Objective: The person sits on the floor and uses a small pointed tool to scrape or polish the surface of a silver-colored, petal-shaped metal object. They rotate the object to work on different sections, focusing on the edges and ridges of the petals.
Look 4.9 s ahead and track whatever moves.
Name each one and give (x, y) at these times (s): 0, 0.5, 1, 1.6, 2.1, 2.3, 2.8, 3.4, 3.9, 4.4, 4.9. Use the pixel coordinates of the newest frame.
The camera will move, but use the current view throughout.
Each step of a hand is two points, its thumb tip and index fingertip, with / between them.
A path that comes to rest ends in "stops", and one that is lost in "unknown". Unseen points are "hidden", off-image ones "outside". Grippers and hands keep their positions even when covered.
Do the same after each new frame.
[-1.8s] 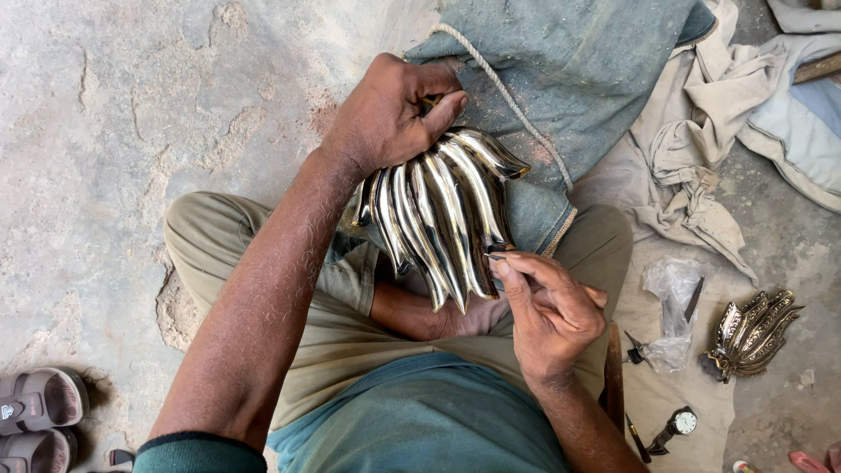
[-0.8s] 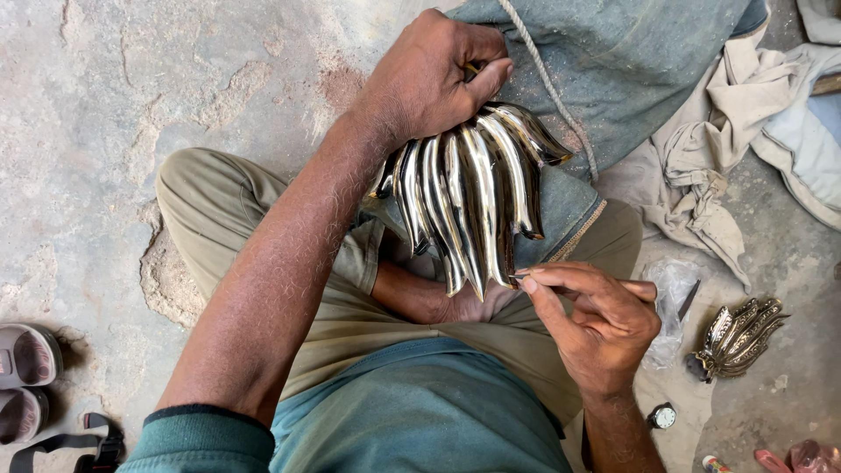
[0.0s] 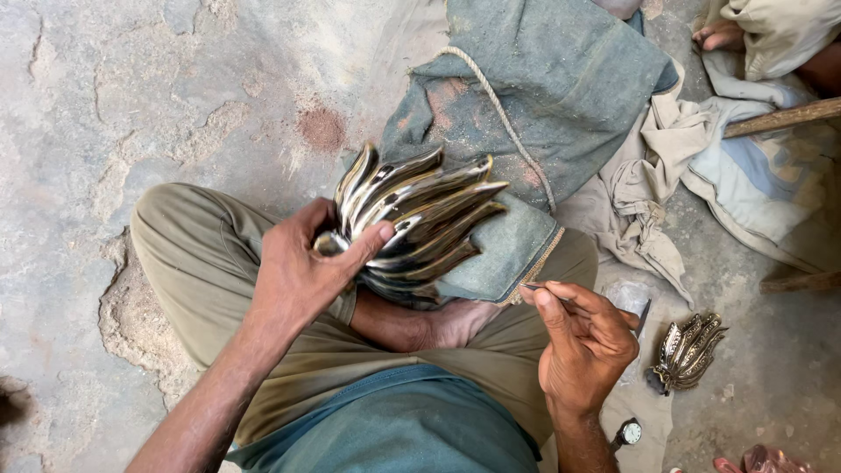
large silver lotus-shaped metal piece: (405, 223) (415, 256) (424, 270) (424, 271) (424, 268) (422, 267) (421, 267) (423, 267) (422, 264) (433, 253) (438, 258)
small pointed scraping tool: (552, 293) (551, 233) (516, 193) (511, 191) (503, 212) (501, 218) (499, 206) (492, 206) (496, 221) (560, 276) (525, 245)
left hand: (383, 233)/(352, 224) (406, 292)/(407, 274) (408, 301)/(402, 276) (407, 303)/(406, 279) (404, 300)/(407, 282) (403, 300)/(403, 277) (401, 301)/(400, 278) (402, 303)/(417, 289) (403, 301)/(416, 285) (432, 310)/(442, 308) (458, 333)/(455, 306)
right hand: (543, 298)/(553, 285) (540, 233)/(552, 218) (502, 193)/(508, 182) (500, 194)/(506, 183) (493, 212)/(496, 201) (493, 221)/(499, 208) (488, 207)/(497, 194) (484, 207)/(491, 194) (500, 221)/(503, 216) (548, 275)/(574, 253) (510, 247)/(520, 230)

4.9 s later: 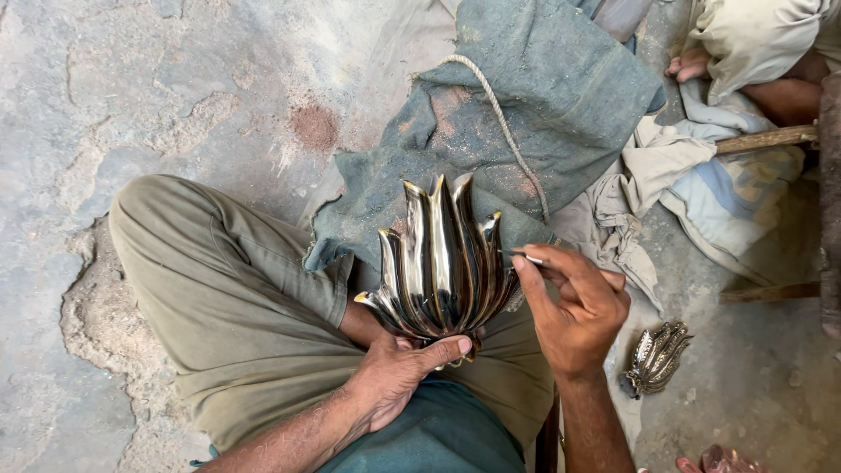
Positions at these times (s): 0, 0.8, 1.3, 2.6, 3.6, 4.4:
small pointed scraping tool: (536, 260) (508, 227) (510, 233) (513, 269) (510, 280) (510, 286)
left hand: (461, 343)/(454, 315) (470, 334)/(467, 325) (465, 333)/(473, 324) (478, 358)/(476, 322) (476, 351)/(477, 320) (475, 351)/(474, 326)
right hand: (520, 262)/(532, 245) (501, 228)/(505, 215) (502, 236)/(505, 222) (508, 274)/(519, 261) (511, 287)/(517, 272) (506, 293)/(518, 284)

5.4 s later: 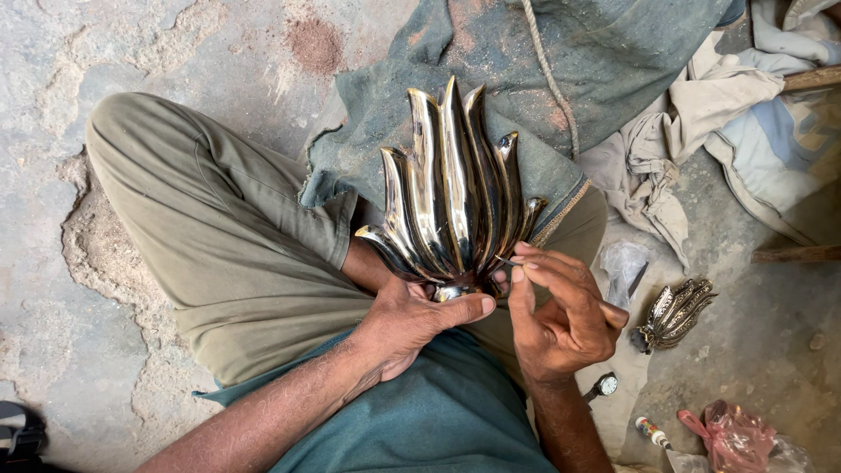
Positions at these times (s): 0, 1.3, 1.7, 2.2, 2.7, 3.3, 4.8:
small pointed scraping tool: (519, 264) (540, 162) (537, 164) (539, 166) (541, 184) (539, 209) (544, 226)
right hand: (517, 266)/(531, 264) (540, 166)/(555, 147) (534, 171)/(548, 152) (535, 169)/(548, 153) (538, 184)/(550, 173) (540, 218)/(554, 207) (536, 238)/(553, 230)

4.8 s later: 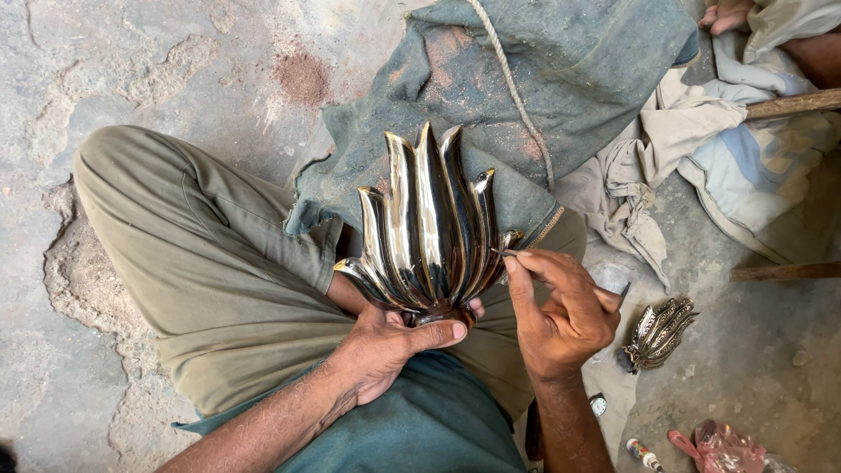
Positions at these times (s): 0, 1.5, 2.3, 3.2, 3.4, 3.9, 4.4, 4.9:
large silver lotus-shaped metal piece: (427, 229) (425, 226) (424, 239) (422, 240) (424, 239) (425, 233) (442, 223) (445, 221)
small pointed scraping tool: (518, 255) (512, 270) (546, 279) (506, 215) (518, 213) (507, 205) (494, 180) (493, 172)
left hand: (458, 329)/(465, 295) (458, 328)/(467, 297) (444, 334)/(465, 303) (432, 334)/(460, 307) (431, 332)/(459, 308) (426, 327)/(459, 308) (440, 319)/(459, 306) (442, 313)/(460, 307)
right hand: (511, 266)/(527, 258) (504, 275)/(519, 271) (549, 285)/(562, 280) (492, 221)/(504, 206) (497, 217)/(528, 189) (487, 206)/(514, 176) (501, 184)/(510, 169) (495, 172)/(501, 156)

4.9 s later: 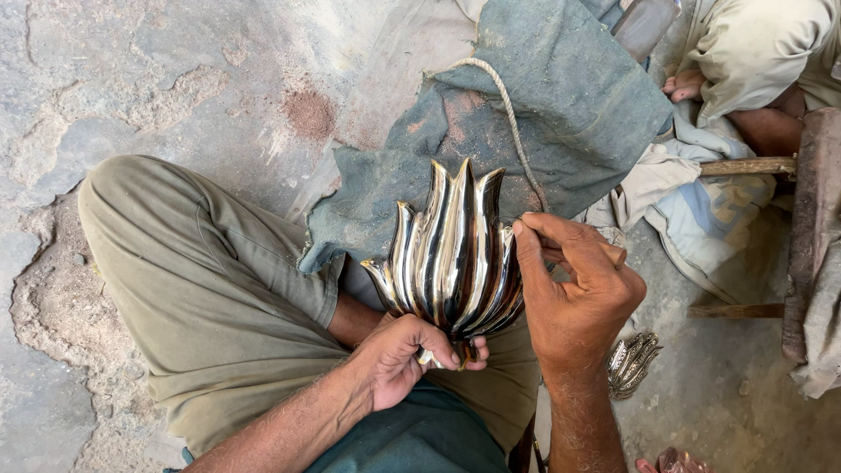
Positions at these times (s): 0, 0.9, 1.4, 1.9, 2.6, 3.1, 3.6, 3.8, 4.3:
small pointed scraping tool: (522, 226) (521, 235) (518, 250) (522, 262) (520, 290) (517, 281) (513, 293) (508, 306) (511, 306)
left hand: (449, 347)/(465, 341) (447, 350)/(461, 341) (447, 351)/(469, 337) (447, 349)/(468, 337) (450, 347)/(463, 340) (451, 350)/(468, 337) (455, 347)/(470, 334) (453, 342)/(457, 333) (452, 339)/(451, 332)
right hand: (522, 225)/(530, 213) (524, 246)/(534, 232) (524, 258)/(536, 248) (525, 270)/(538, 263) (517, 300)/(538, 292) (520, 292)/(534, 284) (516, 303)/(530, 299) (513, 314)/(526, 311) (513, 315)/(526, 314)

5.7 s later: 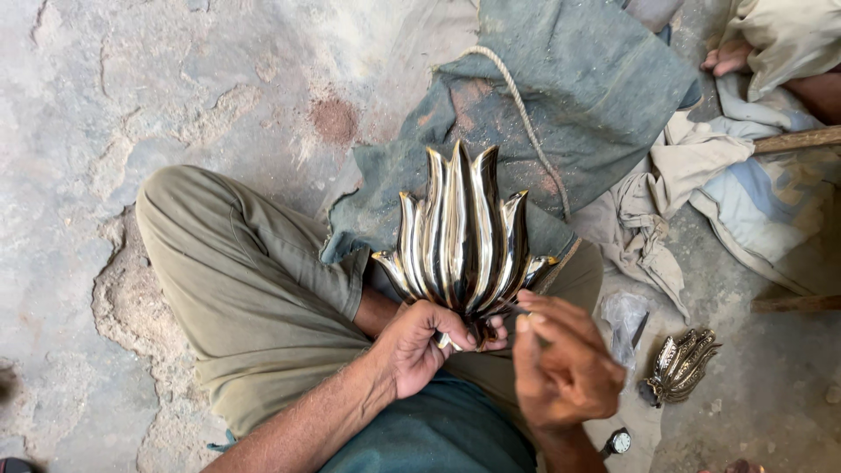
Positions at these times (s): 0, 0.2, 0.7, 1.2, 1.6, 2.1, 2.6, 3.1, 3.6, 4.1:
large silver lotus-shaped metal piece: (461, 243) (460, 238) (471, 247) (483, 248) (487, 250) (486, 246) (483, 243) (479, 241) (479, 240) (474, 236)
small pointed scraping tool: (523, 310) (532, 253) (516, 191) (516, 180) (517, 175) (512, 186) (516, 201) (514, 216) (514, 236) (512, 252)
left hand: (466, 335)/(477, 325) (463, 334)/(475, 326) (467, 327)/(479, 321) (485, 337)/(492, 328) (475, 333)/(498, 335) (484, 334)/(496, 334) (489, 340)/(496, 338) (480, 322)/(490, 317) (473, 317)/(487, 313) (480, 315)/(490, 308)
right hand: (522, 319)/(533, 316) (536, 264)/(552, 257) (517, 198)/(529, 184) (521, 185)/(530, 174) (519, 181)/(528, 168) (516, 190)/(523, 176) (522, 207)/(525, 191) (521, 224)/(526, 214) (521, 243)/(526, 232) (518, 263)/(524, 253)

